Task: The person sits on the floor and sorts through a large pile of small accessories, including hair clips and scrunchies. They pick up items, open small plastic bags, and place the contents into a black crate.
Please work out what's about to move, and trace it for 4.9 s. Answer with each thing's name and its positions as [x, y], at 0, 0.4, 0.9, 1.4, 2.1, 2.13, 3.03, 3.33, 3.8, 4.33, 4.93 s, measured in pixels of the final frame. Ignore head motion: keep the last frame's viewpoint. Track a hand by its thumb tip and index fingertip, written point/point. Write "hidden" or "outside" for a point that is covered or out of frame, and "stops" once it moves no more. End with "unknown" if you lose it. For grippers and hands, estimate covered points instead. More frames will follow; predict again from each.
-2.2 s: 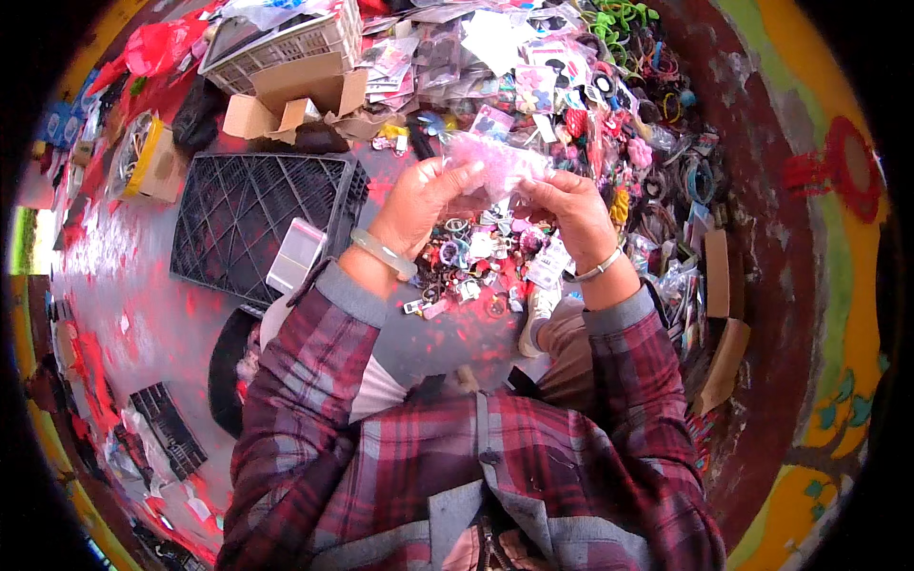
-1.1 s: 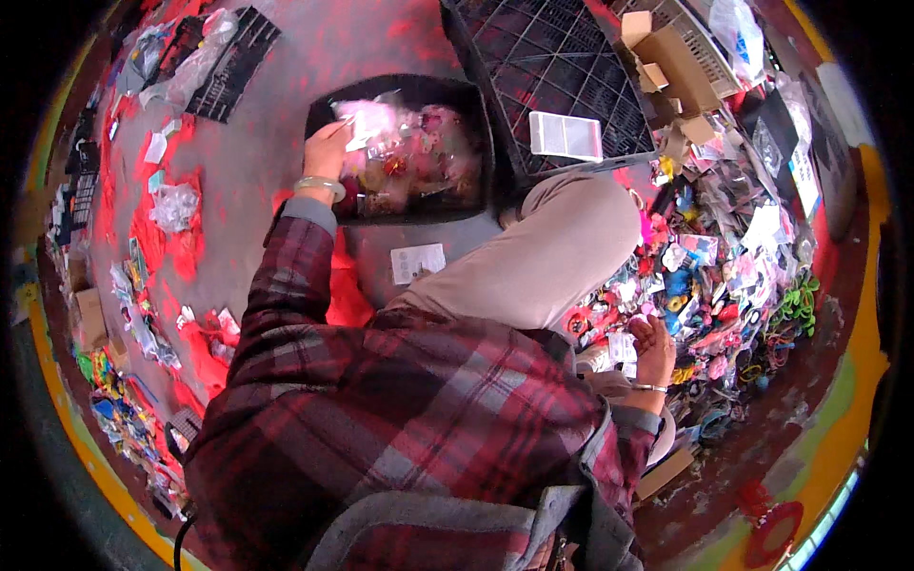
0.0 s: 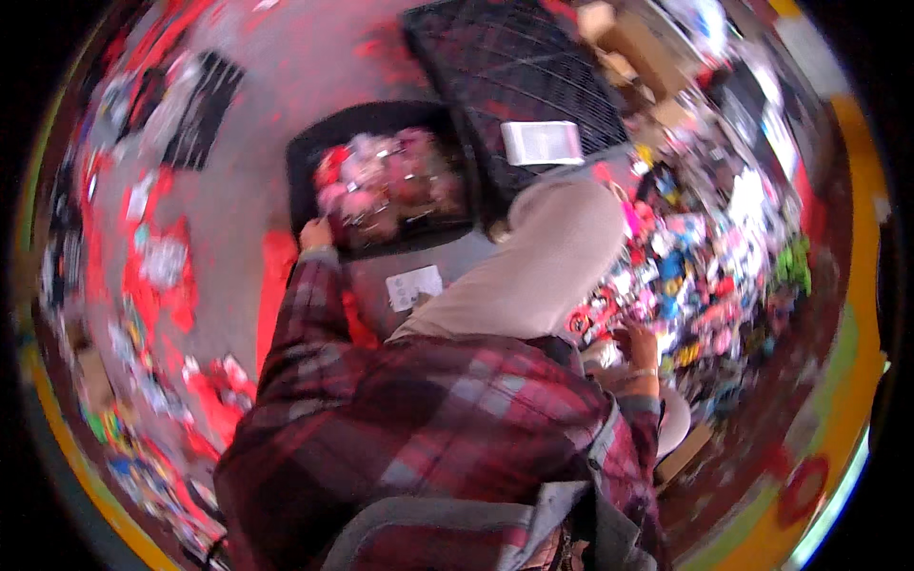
small clear plastic bag: hidden hidden hidden hidden hidden hidden [551, 158] [578, 165] [629, 199] [722, 268] [758, 326]
left hand: [325, 217]/[323, 222] [435, 104]/[439, 112] [738, 147]/[736, 154] [527, 162]/[529, 122] [529, 157]/[544, 119] [529, 157]/[545, 119] [532, 164]/[549, 130] [527, 160]/[543, 125] [536, 158]/[548, 121] [725, 235]/[720, 227] [737, 309]/[736, 308]
right hand: [627, 326]/[622, 322] [544, 334]/[541, 331] [543, 319]/[541, 320] [548, 319]/[547, 319] [580, 182]/[583, 180] [577, 176]/[581, 174] [571, 173]/[570, 180] [590, 177]/[581, 181] [644, 207]/[640, 208] [733, 289]/[724, 295] [772, 340]/[770, 328]

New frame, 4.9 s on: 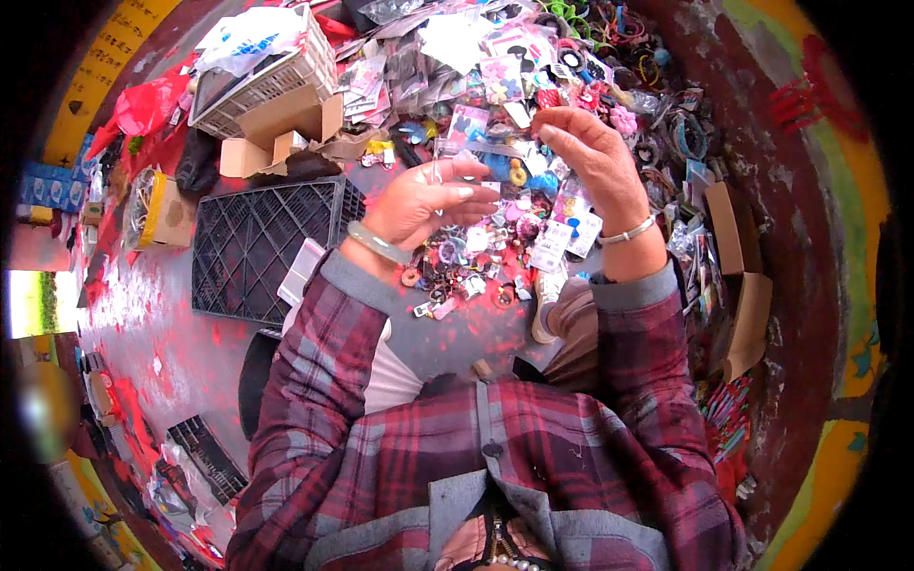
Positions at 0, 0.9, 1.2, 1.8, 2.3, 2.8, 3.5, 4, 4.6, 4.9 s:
small clear plastic bag: [511, 154] [459, 208] [463, 212] [455, 215] [448, 201] [447, 215] stops
left hand: [470, 188]/[486, 172] [438, 193]/[463, 195] [439, 188]/[463, 198] [441, 190]/[468, 196] [440, 183]/[454, 190] [444, 190]/[448, 193] [451, 206]/[450, 204] [450, 210]/[449, 206] [447, 197]/[455, 200] [445, 194]/[452, 195]
right hand: [545, 130]/[534, 121] [486, 194]/[479, 197] [485, 204]/[484, 206] [463, 209]/[480, 212] [468, 193]/[470, 196] [470, 181]/[469, 188] [463, 195]/[469, 200] [466, 204]/[471, 208] [466, 210]/[475, 204] [466, 200]/[470, 199]

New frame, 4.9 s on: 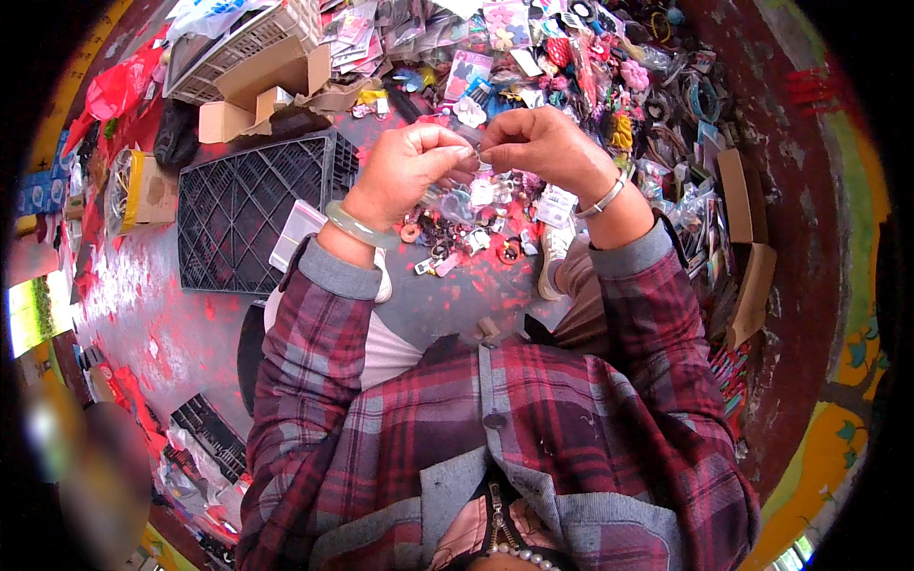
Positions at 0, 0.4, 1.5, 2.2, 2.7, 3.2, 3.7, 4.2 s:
small clear plastic bag: [466, 181] [465, 183] [460, 198] [447, 231] [459, 244] [401, 200] [470, 245] [480, 194]
magenta feather hair clip: hidden hidden [421, 144] [421, 144] [421, 144] [424, 153] [434, 123] [560, 90]
left hand: [463, 150]/[469, 151] [463, 147]/[469, 154] [453, 196]/[473, 186] [436, 231]/[444, 227] [431, 250]/[425, 252] [403, 241]/[406, 226] [442, 257]/[439, 253] [468, 196]/[465, 196]
right hand: [487, 157]/[490, 156] [484, 153]/[490, 158] [474, 197]/[477, 189] [462, 226]/[465, 220] [452, 149]/[458, 147] [436, 148]/[442, 143] [457, 112]/[457, 112] [579, 105]/[553, 95]

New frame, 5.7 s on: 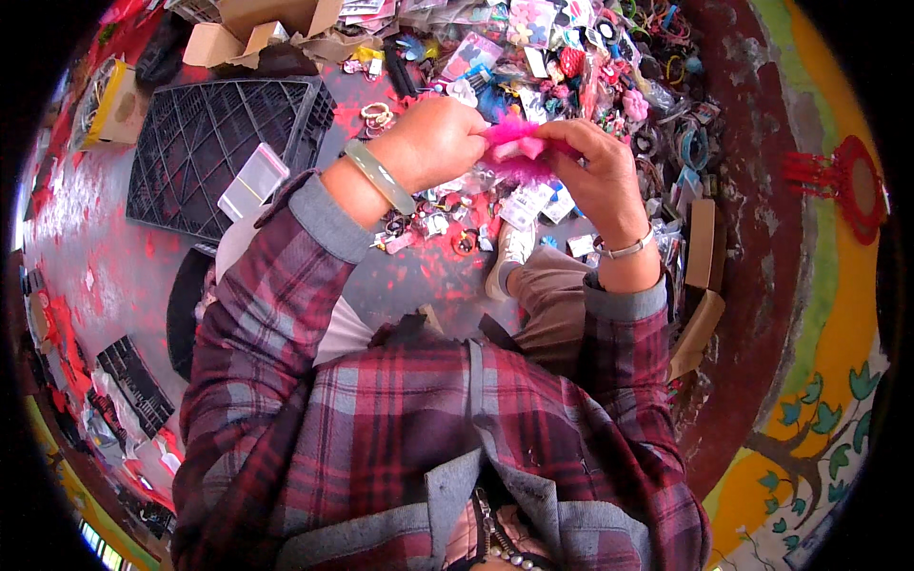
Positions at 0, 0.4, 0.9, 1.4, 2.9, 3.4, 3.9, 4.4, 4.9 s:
small clear plastic bag: [493, 171] [496, 185] [502, 182] [501, 177] [497, 196] [500, 186] [498, 81] [458, 55] [460, 60]
magenta feather hair clip: [516, 148] [519, 174] [524, 171] [519, 161] [498, 199] [499, 189] [505, 89] [462, 62] [457, 64]
left hand: [485, 143]/[477, 143] [498, 152]/[489, 163] [509, 153]/[497, 165] [490, 177]/[493, 155] [507, 193]/[501, 162] [509, 149]/[495, 113] [437, 45]/[462, 48] [434, 33]/[462, 23] [437, 38]/[457, 27]
right hand: [556, 151]/[544, 132] [536, 169]/[524, 153] [528, 179]/[519, 138] [542, 161]/[525, 144] [515, 174]/[518, 166] [523, 158]/[514, 155] [539, 114]/[525, 101] [496, 96]/[493, 79] [491, 106]/[486, 85]

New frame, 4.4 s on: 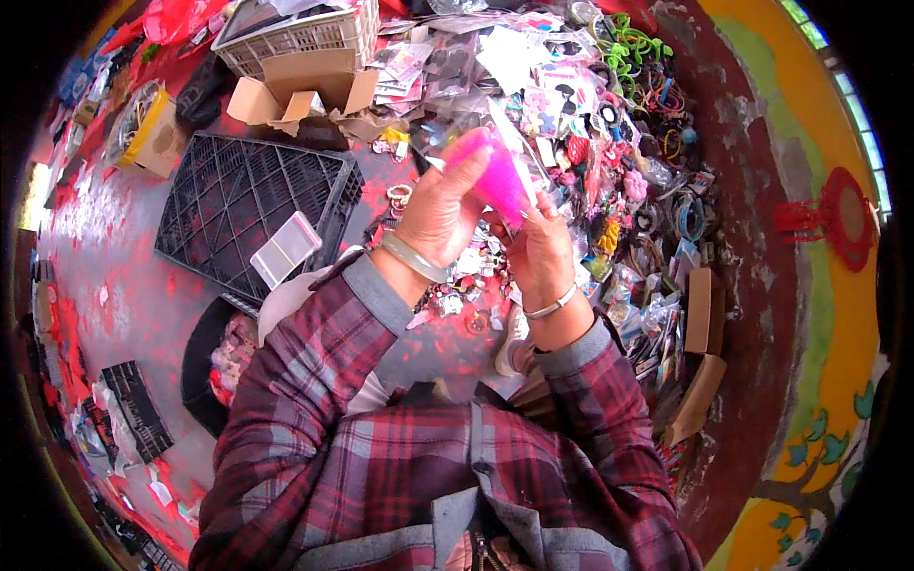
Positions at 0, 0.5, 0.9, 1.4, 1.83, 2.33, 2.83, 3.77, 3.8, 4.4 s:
small clear plastic bag: [486, 163] [487, 167] [495, 168] [498, 169] [474, 156] [466, 148] [524, 163] [516, 214] [515, 214] [506, 213]
magenta feather hair clip: [490, 171] [485, 173] [490, 161] [490, 167] [466, 150] [459, 146] [526, 164] [517, 221] [517, 220] [506, 221]
left hand: [469, 145]/[490, 135] [471, 148]/[485, 137] [498, 169]/[505, 148] [488, 161]/[499, 151] [461, 144]/[477, 134] [453, 142]/[466, 133] [518, 212]/[522, 212] [515, 199]/[524, 197] [513, 198]/[522, 196] [488, 169]/[506, 169]
right hand: [514, 198]/[512, 183] [510, 207]/[506, 188] [507, 197]/[502, 184] [505, 196]/[502, 185] [521, 189]/[508, 191] [490, 193]/[489, 187] [564, 177]/[567, 172] [548, 193]/[542, 190] stops

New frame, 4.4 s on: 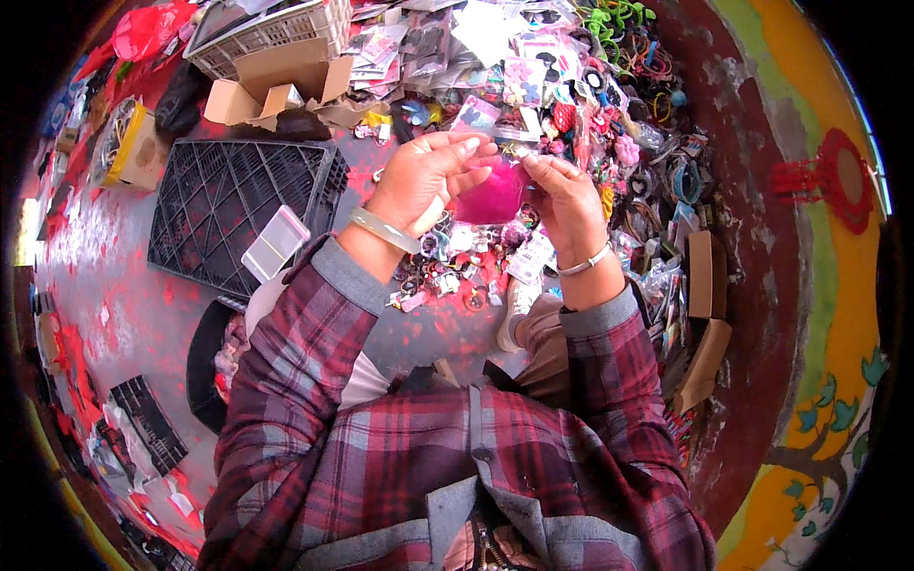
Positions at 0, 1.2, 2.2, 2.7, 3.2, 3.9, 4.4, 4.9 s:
small clear plastic bag: [490, 184] hidden [454, 187] [444, 175] [463, 179] [477, 209] stops
magenta feather hair clip: [490, 193] hidden [457, 195] [443, 181] [460, 187] [477, 216] stops
left hand: [466, 140]/[485, 139] [464, 188]/[478, 184] [436, 150]/[458, 152] [404, 135]/[426, 135] [420, 142]/[443, 139] [444, 155]/[465, 154] stops
right hand: [533, 159]/[526, 160] [483, 185]/[482, 182] [570, 138]/[566, 134] [655, 200]/[651, 196] [541, 170]/[538, 143] [517, 173]/[505, 166] [528, 174]/[515, 165] [537, 175]/[519, 172]

